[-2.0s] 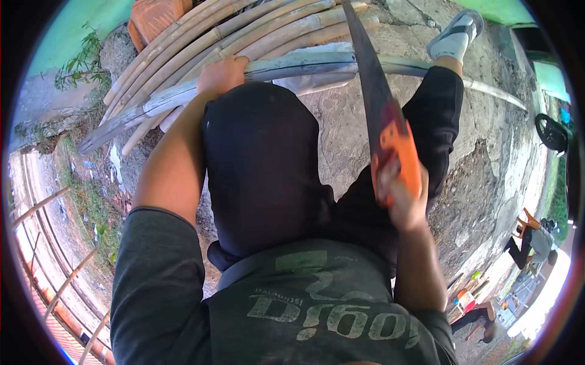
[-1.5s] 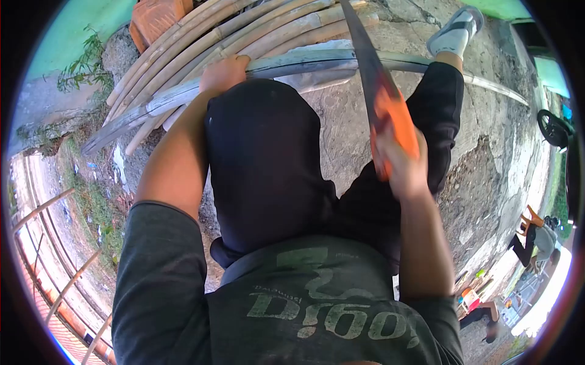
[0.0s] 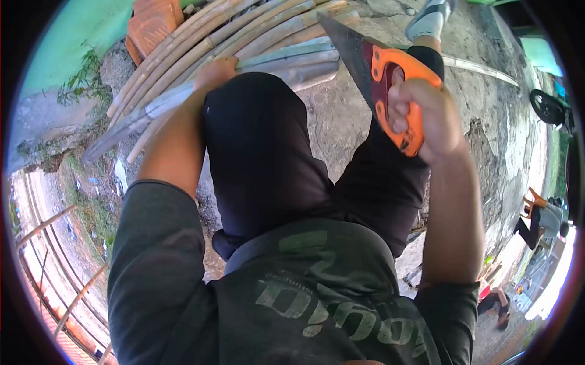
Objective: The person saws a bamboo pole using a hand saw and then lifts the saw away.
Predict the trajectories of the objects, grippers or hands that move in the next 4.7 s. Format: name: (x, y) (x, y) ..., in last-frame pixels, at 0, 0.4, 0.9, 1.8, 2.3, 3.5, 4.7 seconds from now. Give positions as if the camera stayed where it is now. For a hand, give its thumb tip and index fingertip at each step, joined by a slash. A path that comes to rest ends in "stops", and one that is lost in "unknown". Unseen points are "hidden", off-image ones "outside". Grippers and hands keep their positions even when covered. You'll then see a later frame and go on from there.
hand saw with orange handle: (375, 78) (413, 86) (381, 73) (383, 74) (380, 73) (374, 66) (360, 90)
long gray-green bamboo pole: (294, 55) (299, 56) (308, 54) (308, 54) (306, 56) (291, 52) (290, 52)
left hand: (242, 73)/(237, 66) (237, 73)/(233, 67) (256, 70)/(239, 63) (254, 68)/(238, 66) (240, 78)/(234, 58) (222, 83)/(207, 65) (220, 80)/(208, 63)
right hand: (395, 89)/(397, 94) (416, 158)/(422, 157) (393, 139)/(401, 136) (391, 139)/(400, 137) (386, 137)/(396, 135) (386, 142)/(393, 140) (378, 170)/(383, 165)

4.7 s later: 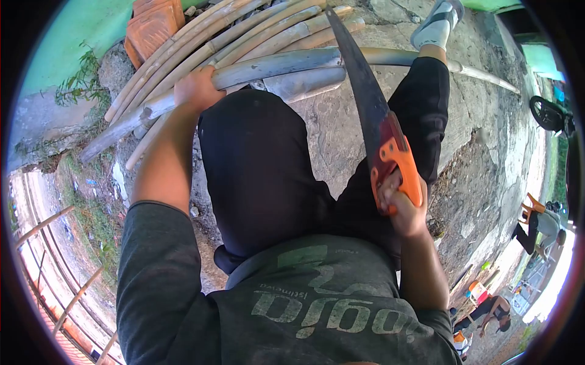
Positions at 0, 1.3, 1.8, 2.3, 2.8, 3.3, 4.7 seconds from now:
hand saw with orange handle: (373, 109) (381, 121) (360, 74) (359, 73) (369, 74) (382, 82) (395, 145)
left hand: (223, 90)/(211, 71) (227, 90)/(212, 72) (228, 90)/(212, 71) (224, 89)/(213, 71) (230, 91)/(212, 71) (254, 85)/(224, 70) (255, 88)/(224, 72)
right hand: (387, 191)/(392, 187) (419, 211)/(405, 194) (384, 110)/(377, 124) (384, 110)/(377, 120) (413, 107)/(403, 117) (442, 118)/(423, 127) (441, 233)/(424, 234)

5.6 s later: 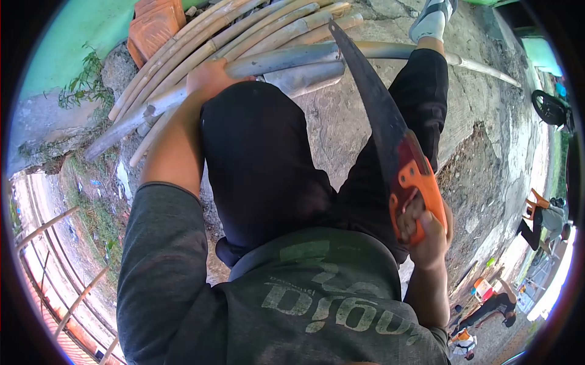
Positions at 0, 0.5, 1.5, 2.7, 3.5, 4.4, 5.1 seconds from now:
hand saw with orange handle: (389, 132) (379, 116) (376, 113) (365, 91) (357, 77) (371, 102) (349, 50)
right hand: (428, 210)/(415, 213) (419, 186)/(405, 188) (401, 192)/(404, 194) (382, 153)/(384, 150) (364, 126)/(367, 123) (378, 169)/(383, 171) (361, 85)/(365, 87)

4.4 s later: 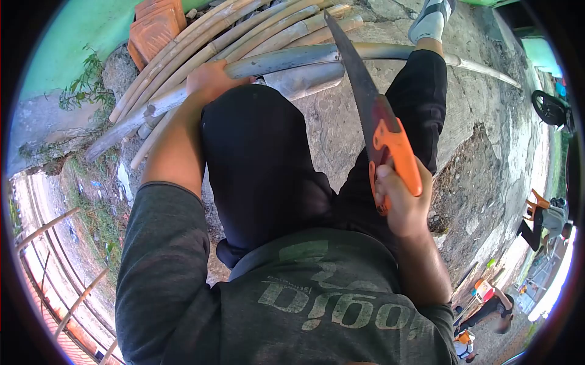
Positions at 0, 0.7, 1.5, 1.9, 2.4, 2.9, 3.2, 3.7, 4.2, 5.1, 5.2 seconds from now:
hand saw with orange handle: (370, 105) (348, 52) (367, 91) (363, 98) (365, 96) (365, 91) (363, 91) (360, 85) (357, 94) (358, 114) (360, 115)
right hand: (377, 171)/(382, 173) (360, 87)/(364, 89) (387, 143)/(389, 144) (383, 168)/(386, 166) (379, 163)/(381, 159) (379, 146)/(377, 145) (376, 142)/(373, 137) (369, 146)/(368, 142) (369, 167)/(372, 164) (369, 196)/(373, 194) (377, 199)/(382, 192)

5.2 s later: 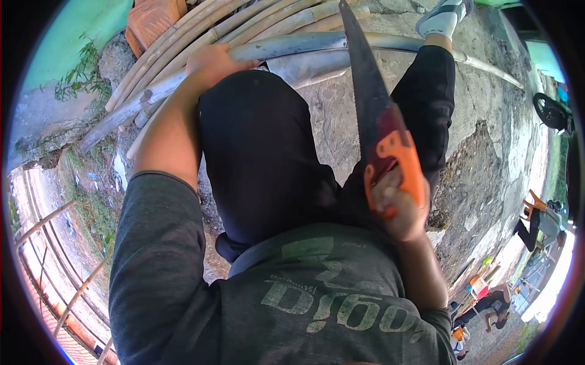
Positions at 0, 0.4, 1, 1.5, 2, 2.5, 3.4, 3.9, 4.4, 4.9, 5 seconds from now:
hand saw with orange handle: (374, 105) (367, 92) (406, 81) (399, 61) (385, 51) (402, 41) (391, 5) (393, 7) (394, 11) (371, 25) (368, 22)
long gray-green bamboo pole: (300, 43) (300, 43) (301, 44) (294, 44) (295, 44) (293, 43) (282, 44) (283, 43) (283, 43) (291, 43) (292, 43)
right hand: (389, 193)/(395, 186) (367, 171)/(372, 167) (423, 164)/(425, 159) (468, 156)/(462, 153) (470, 124)/(432, 126) (497, 141)/(475, 156) (519, 167)/(491, 185) (520, 169)/(493, 185) (515, 168)/(486, 182) (434, 100)/(407, 101) (420, 91)/(398, 92)

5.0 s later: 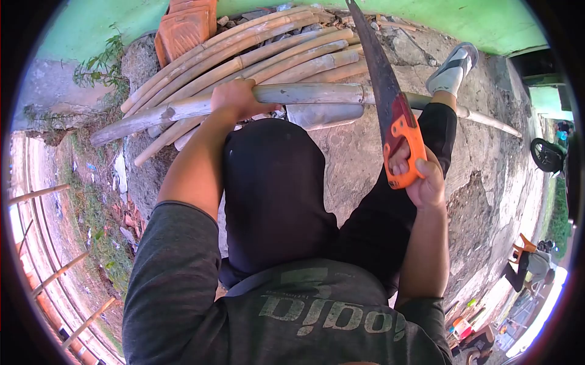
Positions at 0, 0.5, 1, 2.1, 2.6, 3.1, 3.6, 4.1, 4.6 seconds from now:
hand saw with orange handle: (388, 93) (379, 96) (379, 97) (389, 159) (387, 153) (385, 145) (392, 172) (389, 138) (389, 146)
right hand: (421, 161)/(403, 159) (405, 146)/(392, 145) (405, 137)/(391, 149) (418, 214)/(399, 225) (410, 198)/(391, 207) (411, 203)/(393, 214) (424, 247)/(398, 228) (396, 183)/(399, 186) (393, 207)/(395, 209)

